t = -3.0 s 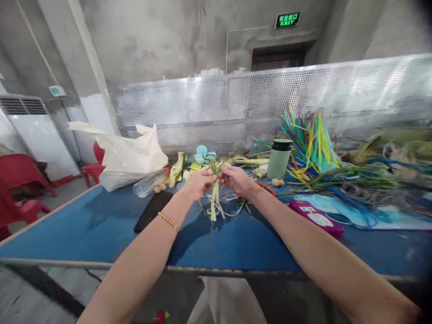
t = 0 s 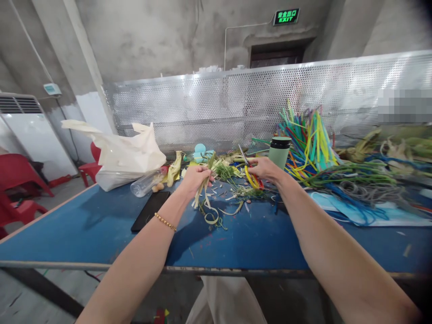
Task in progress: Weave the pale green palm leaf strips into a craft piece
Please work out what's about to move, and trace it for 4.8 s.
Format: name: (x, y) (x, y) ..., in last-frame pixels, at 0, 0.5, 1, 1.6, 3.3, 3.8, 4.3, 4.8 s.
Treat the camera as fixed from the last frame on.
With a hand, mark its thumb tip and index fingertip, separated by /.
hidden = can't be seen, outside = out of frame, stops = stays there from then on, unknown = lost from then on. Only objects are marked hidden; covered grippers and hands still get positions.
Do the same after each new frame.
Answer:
pale green woven palm leaf strips: (205, 176) (206, 176) (202, 177) (196, 175) (205, 175) (216, 175) stops
scissors with red and yellow handles: (251, 175) (265, 142) (251, 154) (230, 182) (252, 193) (247, 199) stops
left hand: (213, 173)/(212, 174) (213, 175)/(211, 176) (209, 174)/(208, 175) (199, 170)/(198, 171) (212, 178)/(211, 172) (218, 181)/(217, 172) (216, 175)/(215, 179) (212, 179)/(212, 183)
right hand: (248, 170)/(246, 169) (255, 140)/(265, 136) (243, 151)/(242, 148) (222, 185)/(215, 185) (246, 191)/(243, 187) (221, 177)/(228, 181) (215, 173)/(219, 174) (212, 172)/(220, 178)

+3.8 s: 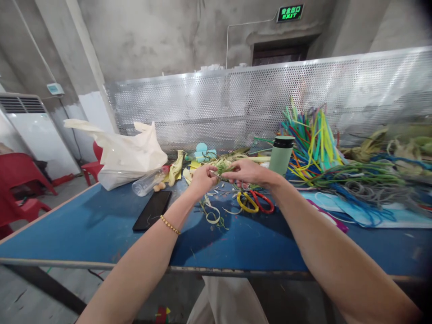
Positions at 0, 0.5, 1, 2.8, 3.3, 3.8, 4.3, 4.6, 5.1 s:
pale green woven palm leaf strips: (218, 175) (217, 173) (216, 174) (199, 175) (201, 173) (199, 174) (202, 175) (206, 173) (207, 174)
scissors with red and yellow handles: (251, 198) (251, 198) (251, 198) (247, 178) (239, 178) (226, 174) stops
left hand: (220, 181)/(219, 172) (218, 175)/(217, 179) (214, 179)/(213, 182) (205, 172)/(202, 169) (203, 167)/(202, 167) (199, 166)/(199, 164) (204, 167)/(203, 164) stops
right hand: (223, 176)/(230, 181) (217, 172)/(221, 174) (214, 172)/(222, 178) (248, 180)/(247, 176) (228, 183)/(230, 171) (223, 181)/(225, 168) (220, 179)/(223, 167) stops

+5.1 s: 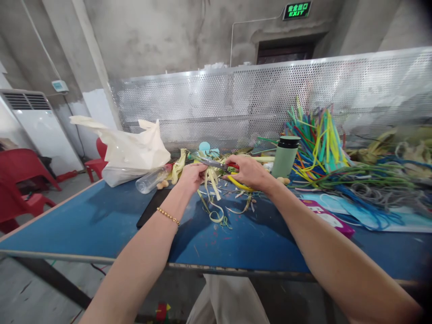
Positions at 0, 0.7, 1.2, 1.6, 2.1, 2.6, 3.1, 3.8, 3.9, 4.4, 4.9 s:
pale green woven palm leaf strips: (210, 173) (214, 174) (220, 175) (220, 172) (223, 175) (224, 167) (224, 166) (219, 165) (219, 167) (220, 165) (224, 168)
scissors with red and yellow handles: (229, 172) (259, 181) (255, 196) stops
left hand: (210, 166)/(206, 165) (218, 172)/(216, 170) (221, 172)/(217, 174) (217, 168)/(214, 165) (221, 180)/(220, 184) (227, 174)/(222, 178) (229, 177)/(224, 179) (221, 175)/(221, 174) (220, 175)/(220, 174) (223, 175)/(223, 174) (224, 179)/(224, 176)
right hand: (224, 176)/(226, 167) (251, 181)/(256, 185) (236, 171)/(239, 177) (223, 174)/(224, 180) (230, 165)/(231, 166) (223, 167)/(228, 174) (225, 166)/(230, 173) (219, 172)/(222, 175) (219, 173)/(220, 176) (227, 166)/(223, 165) (224, 168)/(225, 169)

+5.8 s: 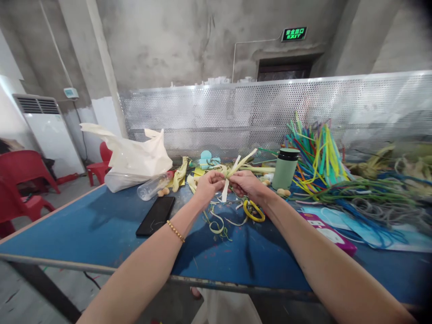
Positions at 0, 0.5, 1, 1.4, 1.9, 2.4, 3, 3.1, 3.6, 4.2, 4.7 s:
pale green woven palm leaf strips: (227, 176) (226, 173) (226, 176) (225, 179) (226, 181) (226, 183) (226, 185) (226, 186) (229, 196) (227, 182) (224, 181)
left hand: (229, 183)/(224, 178) (227, 178)/(222, 177) (229, 181)/(224, 180) (222, 183)/(222, 180) (222, 187)/(223, 185) (223, 187)/(224, 184) (224, 190)/(226, 188) (225, 190)/(226, 188) (228, 201)/(226, 199) (225, 183)/(222, 184) (224, 184)/(222, 182)
right hand: (224, 179)/(235, 185) (232, 168)/(234, 174) (228, 179)/(229, 177) (247, 158)/(243, 158) (228, 183)/(219, 181) (230, 181)/(227, 180) (228, 184)/(227, 187) (227, 185)/(226, 188) (223, 191)/(224, 196) (235, 170)/(236, 175) (227, 184)/(230, 188)

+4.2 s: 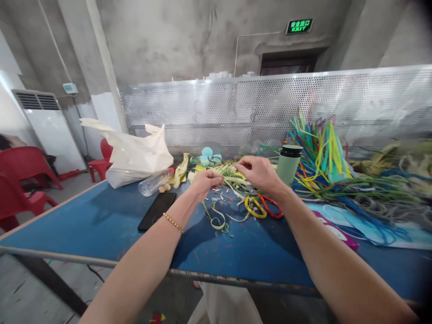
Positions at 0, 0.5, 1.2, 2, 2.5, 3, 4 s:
pale green woven palm leaf strips: (228, 178) (225, 177) (219, 175) (222, 174) (223, 182) (224, 182) (225, 178)
right hand: (236, 166)/(237, 171) (228, 180)/(232, 184) (220, 182)/(221, 184) (226, 174)/(223, 174) (228, 179)/(228, 181) (230, 179)/(228, 182) (233, 168)/(235, 176)

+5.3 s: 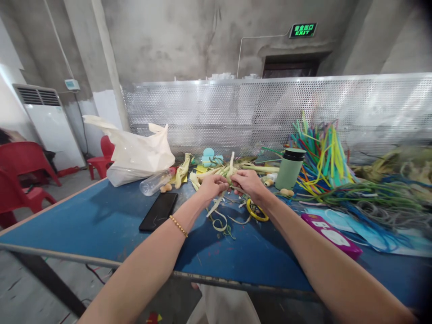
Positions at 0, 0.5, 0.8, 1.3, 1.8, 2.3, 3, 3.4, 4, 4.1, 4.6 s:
left hand: (231, 186)/(228, 187) (228, 182)/(222, 183) (225, 182)/(220, 183) (228, 181)/(225, 181) (234, 187)/(234, 184) (231, 187)/(227, 188) (231, 180)/(225, 179) (231, 181)/(227, 182) (227, 171)/(222, 171) (224, 169)/(219, 168) (216, 167)/(213, 169)
right hand: (231, 179)/(236, 184) (225, 182)/(232, 189) (226, 182)/(226, 186) (239, 166)/(237, 170) (239, 172)/(230, 172) (230, 176)/(228, 180) (232, 176)/(240, 184) (231, 179)/(235, 184) (232, 183)/(233, 185) stops

